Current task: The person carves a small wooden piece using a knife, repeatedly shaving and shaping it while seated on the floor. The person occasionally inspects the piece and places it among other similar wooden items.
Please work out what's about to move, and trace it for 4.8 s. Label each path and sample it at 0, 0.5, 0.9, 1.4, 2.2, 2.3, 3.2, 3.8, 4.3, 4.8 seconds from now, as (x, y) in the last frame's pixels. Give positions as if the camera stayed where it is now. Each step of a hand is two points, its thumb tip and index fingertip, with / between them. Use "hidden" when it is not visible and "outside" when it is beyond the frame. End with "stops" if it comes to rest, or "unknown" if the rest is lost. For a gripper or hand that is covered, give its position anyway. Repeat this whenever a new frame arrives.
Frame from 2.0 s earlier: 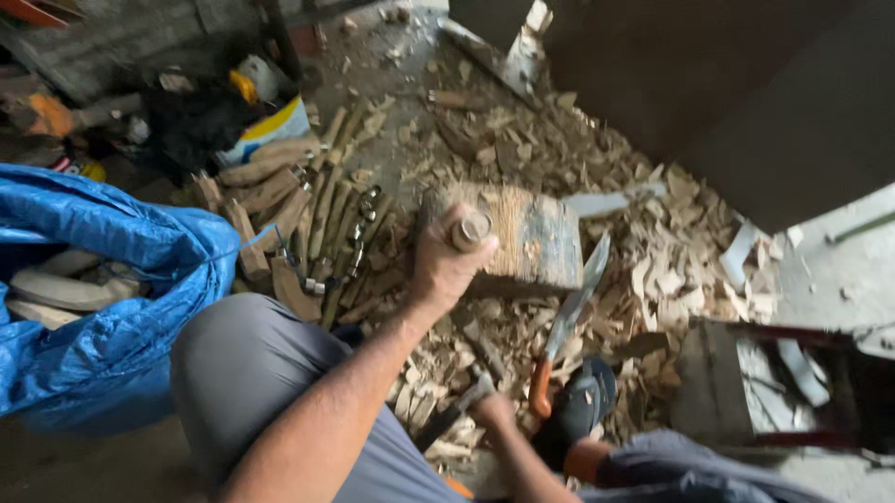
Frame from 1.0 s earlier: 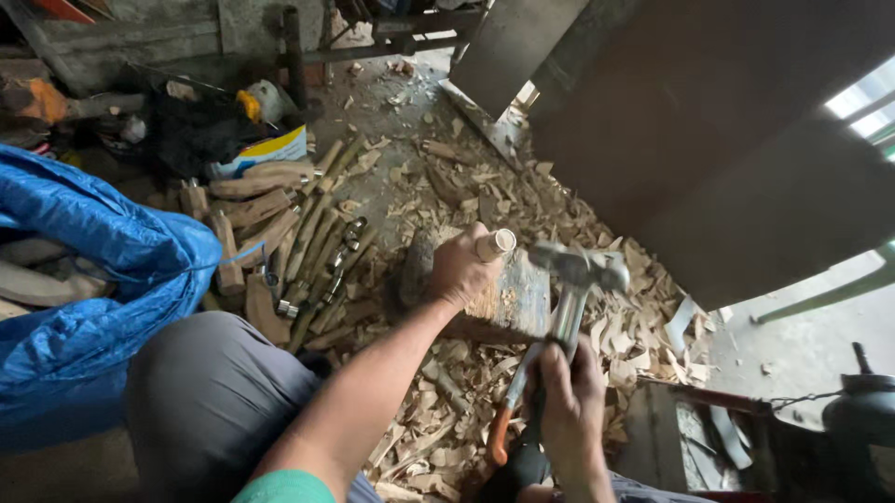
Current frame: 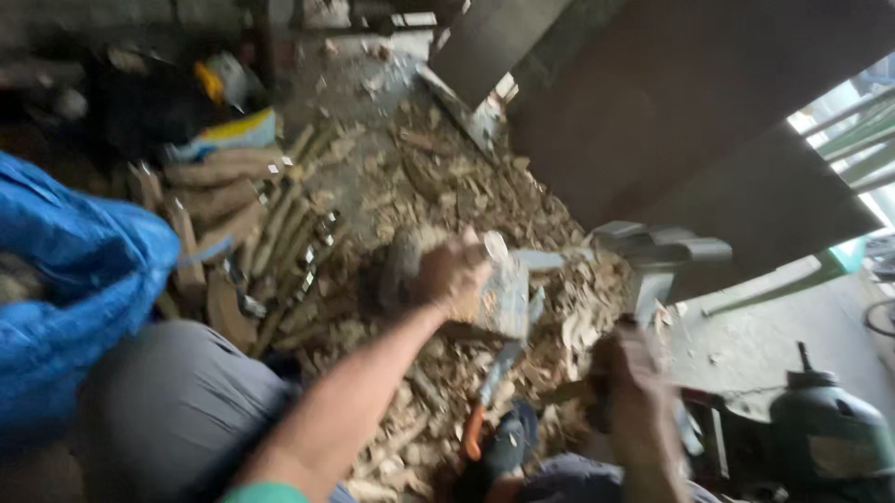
wooden handle with metal ferrule: (480, 254) (479, 247) (489, 236) (468, 236) (462, 243) (468, 241) (479, 305) (458, 305) stops
metal hammer with black grip: (643, 305) (615, 295) (641, 294) (703, 297) (434, 416) (408, 404) (362, 419) stops
left hand: (494, 241)/(485, 230) (491, 225)/(470, 242) (498, 238)/(482, 227) (484, 238)/(472, 226) (481, 249)/(464, 235) (480, 252)/(461, 235) (501, 325)/(493, 244) (462, 297)/(465, 232) (456, 299)/(465, 249) (455, 302)/(467, 252)
right hand: (592, 320)/(575, 342) (592, 329)/(585, 340) (551, 340)/(545, 351) (531, 330)/(528, 343) (434, 446)/(449, 435) (411, 428)/(427, 417) (446, 368)/(462, 313) (434, 370)/(449, 316) (423, 363)/(450, 314) (422, 358)/(459, 307)

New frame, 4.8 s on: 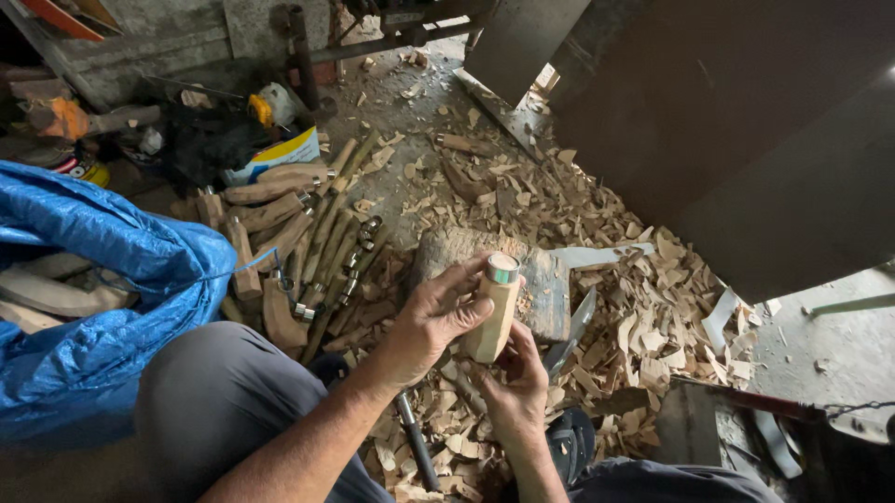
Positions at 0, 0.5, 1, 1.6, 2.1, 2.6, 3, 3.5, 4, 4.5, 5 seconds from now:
wooden handle with metal ferrule: (494, 309) (498, 311) (501, 311) (497, 316) (493, 321) (494, 323) (500, 331) (507, 334) (508, 334) (496, 329) (490, 322)
left hand: (487, 303)/(497, 258) (488, 306)/(504, 260) (485, 306)/(501, 260) (492, 314)/(502, 260) (496, 315)/(502, 265) (499, 315)/(500, 266) (506, 326)/(508, 276) (505, 329)/(512, 289) (503, 324)/(514, 288) (490, 310)/(494, 270) (478, 292)/(487, 267)
right hand: (463, 364)/(495, 314) (475, 361)/(508, 313) (483, 356)/(516, 313) (464, 364)/(495, 317) (456, 369)/(484, 329) (456, 371)/(481, 333) (462, 370)/(486, 335) (469, 358)/(491, 338) (471, 359)/(499, 332) (465, 363)/(494, 327) (459, 363)/(488, 331)

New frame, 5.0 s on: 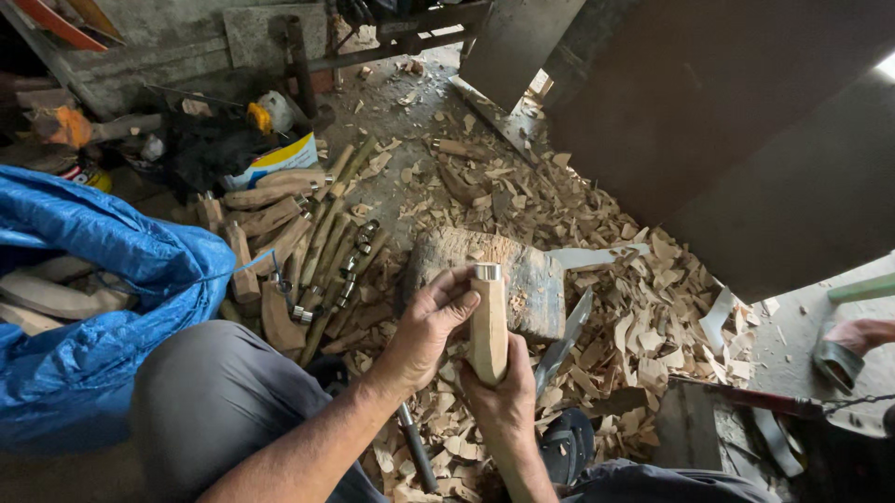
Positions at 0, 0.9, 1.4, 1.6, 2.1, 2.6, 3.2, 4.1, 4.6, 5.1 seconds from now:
wooden handle with metal ferrule: (488, 324) (491, 312) (498, 316) (500, 319) (497, 324) (501, 330) (502, 334) (471, 321) (468, 281) (461, 277)
large knife with orange handle: (557, 351) (557, 351) (557, 351) (557, 351) (557, 351) (557, 351) (557, 351) (557, 351) (566, 368) (581, 345)
left hand: (475, 294)/(484, 270) (490, 316)/(480, 262) (489, 319)/(495, 276) (490, 322)/(499, 279) (488, 314)/(501, 282) (483, 335)/(502, 288) (484, 338)/(506, 296) (492, 361)/(477, 289) (473, 288)/(463, 257) (462, 279)/(458, 250)
right hand: (458, 365)/(486, 333) (466, 365)/(508, 326) (471, 364)/(519, 329) (474, 367)/(520, 330) (468, 367)/(518, 337) (474, 372)/(517, 337) (485, 373)/(514, 336) (487, 313)/(458, 312) (515, 413)/(549, 413) (555, 374)/(551, 383)

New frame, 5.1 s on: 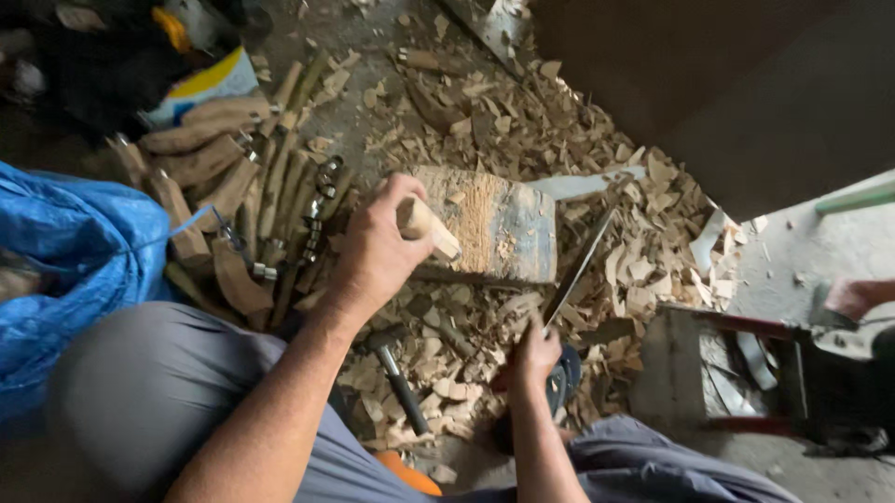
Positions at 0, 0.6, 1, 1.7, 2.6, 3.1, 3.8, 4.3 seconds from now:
large knife with orange handle: (566, 286) (473, 210) (445, 202) (446, 219) (456, 171) (444, 219) (460, 182) (445, 187)
left hand: (428, 227)/(420, 193) (426, 233)/(413, 201) (429, 229)/(417, 200) (431, 236)/(420, 202) (425, 250)/(421, 215) (428, 241)/(415, 209) (438, 243)/(389, 206) (443, 249)/(396, 220)
right hand: (537, 312)/(532, 320) (487, 301)/(482, 292) (476, 290)/(474, 278) (482, 288)/(480, 273) (483, 293)/(478, 287) (478, 290)/(480, 275) (481, 290)/(481, 283) (466, 296)/(467, 282)

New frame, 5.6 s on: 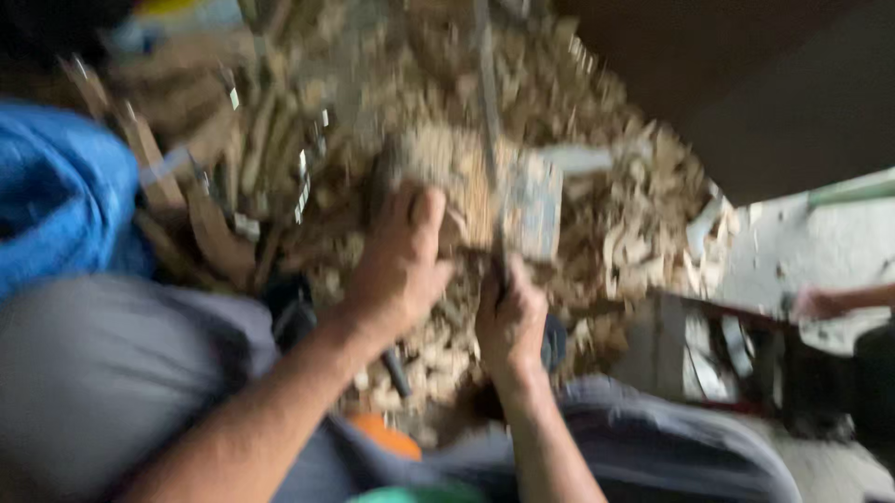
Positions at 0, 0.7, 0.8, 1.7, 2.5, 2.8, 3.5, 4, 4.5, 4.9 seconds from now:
wooden handle with metal ferrule: (431, 217) (435, 230) (421, 198) (463, 236) (538, 275) (521, 283) (508, 287) (486, 270) (483, 269) (480, 265)
large knife with orange handle: (492, 154) (543, 218) (602, 225) (562, 430) stops
left hand: (453, 254)/(444, 203) (449, 236)/(429, 190) (431, 220)/(396, 168) (420, 220)/(423, 181) (520, 306)/(514, 248) (533, 319)/(525, 246) (508, 308)/(531, 263) (482, 272)/(508, 219) (476, 261)/(493, 190) (467, 254)/(479, 187)
right hand: (493, 270)/(486, 257) (512, 276)/(509, 264) (541, 276)/(549, 262) (542, 295)/(559, 293) (525, 306)/(539, 252) (512, 315)/(522, 258) (462, 312)/(503, 261) (443, 300)/(479, 258) (450, 297)/(487, 262) (448, 295)/(493, 259)

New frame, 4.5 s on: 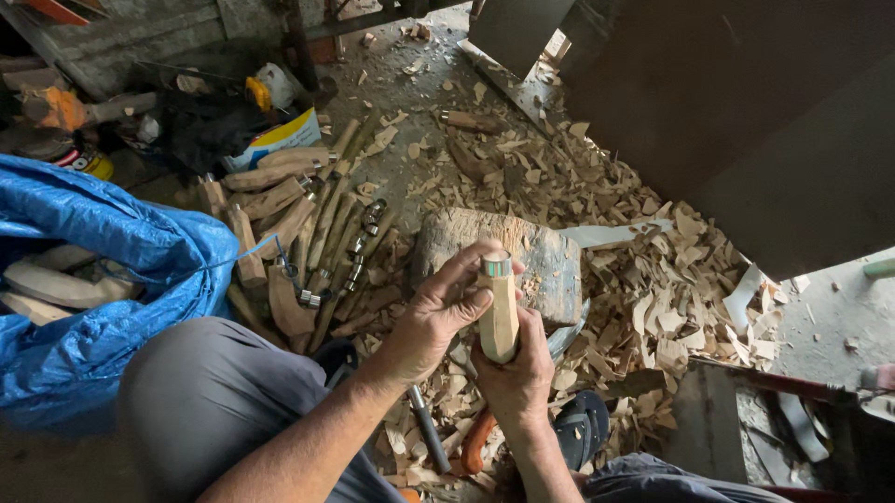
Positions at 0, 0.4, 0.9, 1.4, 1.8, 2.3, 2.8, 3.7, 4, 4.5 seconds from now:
wooden handle with metal ferrule: (498, 309) (495, 307) (479, 303) (501, 289) (500, 297) (515, 309) (520, 319) (468, 278) (464, 280) (485, 277)
left hand: (488, 296)/(498, 243) (481, 292)/(489, 243) (460, 266)/(496, 253) (495, 306)/(507, 267) (494, 312)/(507, 276) (507, 334)/(512, 283) (508, 330)/(522, 297) (468, 279)/(457, 228) (470, 273)/(446, 230) (497, 297)/(475, 275)
right hand: (475, 340)/(504, 307) (473, 338)/(508, 305) (453, 350)/(489, 305) (472, 338)/(516, 301) (484, 343)/(526, 304) (482, 347)/(508, 306) (502, 351)/(503, 312) (476, 354)/(466, 298) (499, 328)/(462, 307) (521, 316)/(470, 336)

